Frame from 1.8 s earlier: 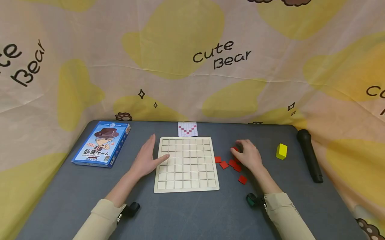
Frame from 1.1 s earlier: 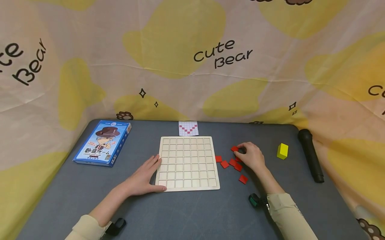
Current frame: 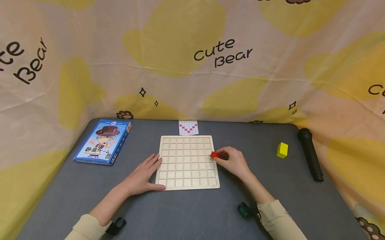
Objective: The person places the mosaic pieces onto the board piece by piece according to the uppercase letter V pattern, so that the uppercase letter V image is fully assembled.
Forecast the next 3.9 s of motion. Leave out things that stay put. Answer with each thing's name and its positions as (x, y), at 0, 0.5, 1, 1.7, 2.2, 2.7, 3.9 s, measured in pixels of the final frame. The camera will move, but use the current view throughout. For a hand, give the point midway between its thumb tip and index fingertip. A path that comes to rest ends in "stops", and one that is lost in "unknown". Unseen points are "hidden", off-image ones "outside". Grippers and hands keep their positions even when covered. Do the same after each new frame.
red square mosaic tile: (214, 155) (195, 167) (189, 173) stops
red square mosaic tile: (219, 158) (219, 158) (219, 158) (218, 158) (218, 157) (221, 157) (206, 157)
right hand: (213, 157) (194, 168) (188, 174) (197, 166) (217, 158) (220, 158) (205, 160)

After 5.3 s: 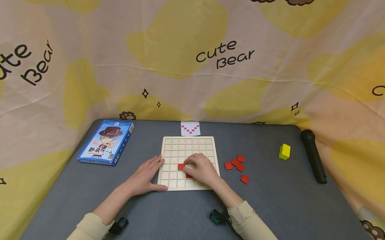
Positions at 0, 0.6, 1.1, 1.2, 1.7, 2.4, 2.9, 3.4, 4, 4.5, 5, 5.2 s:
red square mosaic tile: (229, 166) (228, 166) (228, 166) (228, 165) (227, 165) (209, 161) (190, 162) (177, 160) (174, 160) stops
right hand: (182, 167) (213, 164) (229, 166) (228, 166) (226, 167) (207, 163) (189, 163) (176, 161) (174, 161) (187, 159) (211, 160) (220, 160)

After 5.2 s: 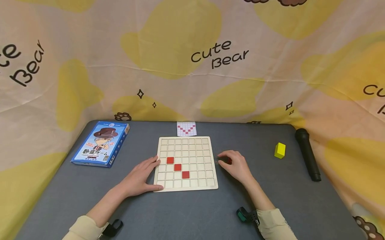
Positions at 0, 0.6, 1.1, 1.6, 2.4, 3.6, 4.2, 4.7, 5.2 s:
red square mosaic tile: (231, 162) (231, 161) (227, 161) (226, 161) (204, 156) (167, 153) (163, 154) stops
right hand: (216, 160) (231, 162) (226, 162) (226, 163) (203, 158) (166, 154) (163, 154) (166, 153) (185, 152)

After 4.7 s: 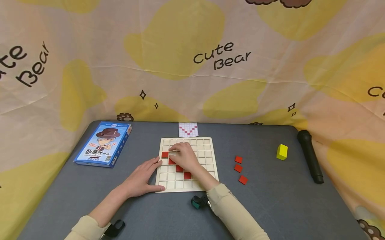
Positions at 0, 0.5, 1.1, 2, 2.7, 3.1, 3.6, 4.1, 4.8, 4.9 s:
red square mosaic tile: (238, 159) (238, 159) (238, 159) (239, 159) (239, 159) (238, 159) (229, 158) (211, 161) (196, 167) (195, 167)
right hand: (168, 154) (187, 153) (217, 155) (239, 160) (239, 161) (239, 161) (229, 161) (211, 164) (196, 168) (195, 168)

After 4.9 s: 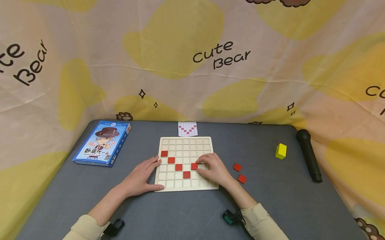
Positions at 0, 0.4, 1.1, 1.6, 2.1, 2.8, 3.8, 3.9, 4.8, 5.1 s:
red square mosaic tile: (237, 167) (237, 167) (237, 167) (237, 167) (236, 165) (219, 161) (201, 159) stops
right hand: (195, 168) (195, 168) (218, 163) (233, 167) (233, 166) (215, 162) (199, 160) (199, 160) (222, 166) (232, 171)

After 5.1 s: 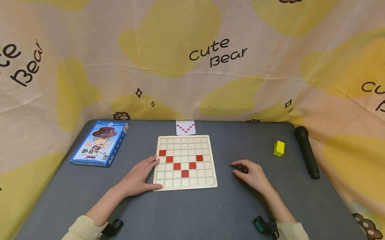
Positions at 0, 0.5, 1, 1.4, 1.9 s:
red square mosaic tile: hidden (240, 176) (238, 173) (230, 167) (219, 161)
right hand: (231, 169) (235, 176) (233, 173) (225, 166) (215, 161)

